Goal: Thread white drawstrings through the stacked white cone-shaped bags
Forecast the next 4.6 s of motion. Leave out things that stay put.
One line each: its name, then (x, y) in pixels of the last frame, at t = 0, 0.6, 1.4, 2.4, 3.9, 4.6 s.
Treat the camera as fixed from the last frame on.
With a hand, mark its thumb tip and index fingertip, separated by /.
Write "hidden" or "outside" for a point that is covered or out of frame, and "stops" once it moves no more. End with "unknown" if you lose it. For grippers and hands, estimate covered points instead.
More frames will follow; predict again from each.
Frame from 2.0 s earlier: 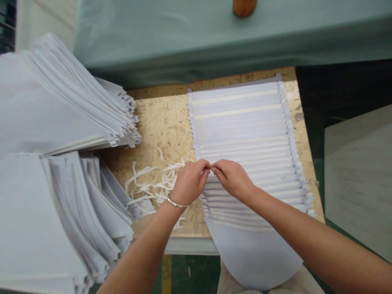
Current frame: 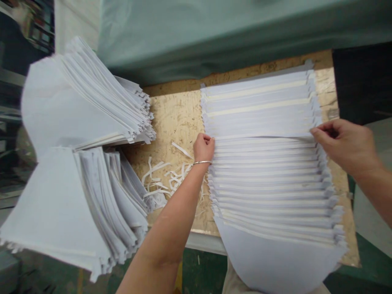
white drawstring strip: (262, 134) (257, 135) (241, 139) hidden hidden hidden
white drawstring strip: hidden hidden hidden (238, 185) (261, 135) (262, 133)
left hand: (212, 139)/(210, 141) (212, 139)/(209, 139) (223, 151)/(225, 142) (236, 193)/(236, 184) (215, 136)/(216, 139) (212, 136)/(212, 136)
right hand: (313, 134)/(318, 134) (308, 134)/(313, 136) (259, 149)/(257, 138) (244, 185)/(244, 187) (307, 137)/(308, 143) (310, 134)/(315, 139)

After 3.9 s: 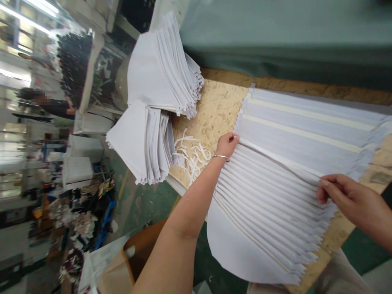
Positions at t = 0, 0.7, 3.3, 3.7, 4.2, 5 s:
white drawstring strip: hidden hidden (216, 155) (237, 161) (267, 178) (297, 173)
left hand: (239, 138)/(238, 141) (237, 135)/(237, 136) (217, 157)/(218, 156) (234, 170)/(234, 171) (247, 177)/(251, 177) (270, 165)/(269, 168)
right hand: (321, 184)/(321, 190) (327, 184)/(331, 191) unknown

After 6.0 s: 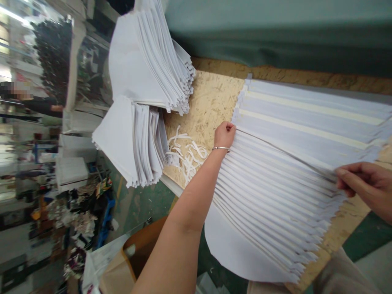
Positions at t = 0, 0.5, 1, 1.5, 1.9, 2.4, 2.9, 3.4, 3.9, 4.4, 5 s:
white drawstring strip: hidden hidden hidden hidden hidden hidden (217, 170) (251, 191) (281, 162) (286, 145) (290, 139)
left hand: (234, 127)/(234, 129) (235, 127)/(234, 129) (235, 127)/(232, 126) (235, 126)/(232, 126) (235, 127)/(232, 126) (230, 125)/(228, 125) (219, 174)/(215, 178) (245, 193)/(247, 195) (240, 149)/(237, 152) (237, 124)/(234, 125) (236, 121)/(236, 122)
right hand: (340, 176)/(340, 177) (343, 174)/(344, 176) (342, 166)/(346, 172) (344, 166)/(351, 171) (342, 166)/(350, 172) (341, 166)/(358, 175) unknown

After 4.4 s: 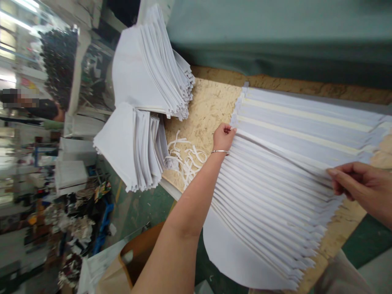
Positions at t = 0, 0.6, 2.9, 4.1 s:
white drawstring strip: hidden hidden (222, 168) (283, 179)
left hand: (235, 129)/(232, 131) (234, 126)/(234, 127) (227, 163)/(229, 162) (271, 179)/(275, 174)

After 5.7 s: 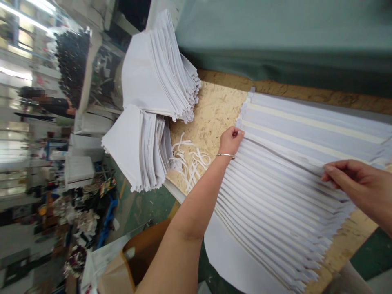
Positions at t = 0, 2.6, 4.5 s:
white drawstring strip: hidden (215, 170) (295, 145)
left hand: (243, 133)/(242, 135) (210, 166)/(210, 166) (242, 125)/(242, 127)

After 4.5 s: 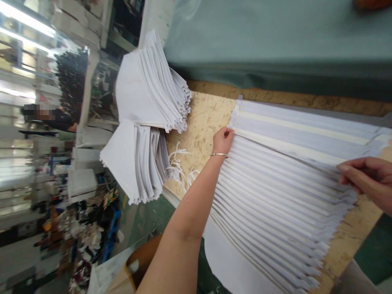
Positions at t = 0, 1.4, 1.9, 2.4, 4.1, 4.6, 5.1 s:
white drawstring strip: (286, 149) (279, 143) (290, 145) hidden hidden hidden hidden
white drawstring strip: hidden hidden hidden (213, 175) (292, 145) (292, 140) (291, 139)
left hand: (233, 132)/(233, 134) (232, 129)/(228, 129) (207, 141)/(206, 140) (211, 182)/(213, 180) (234, 129)/(232, 131) (233, 124)/(232, 124) (233, 125)/(233, 125)
right hand: (343, 171)/(343, 174) (335, 160)/(347, 167) unknown

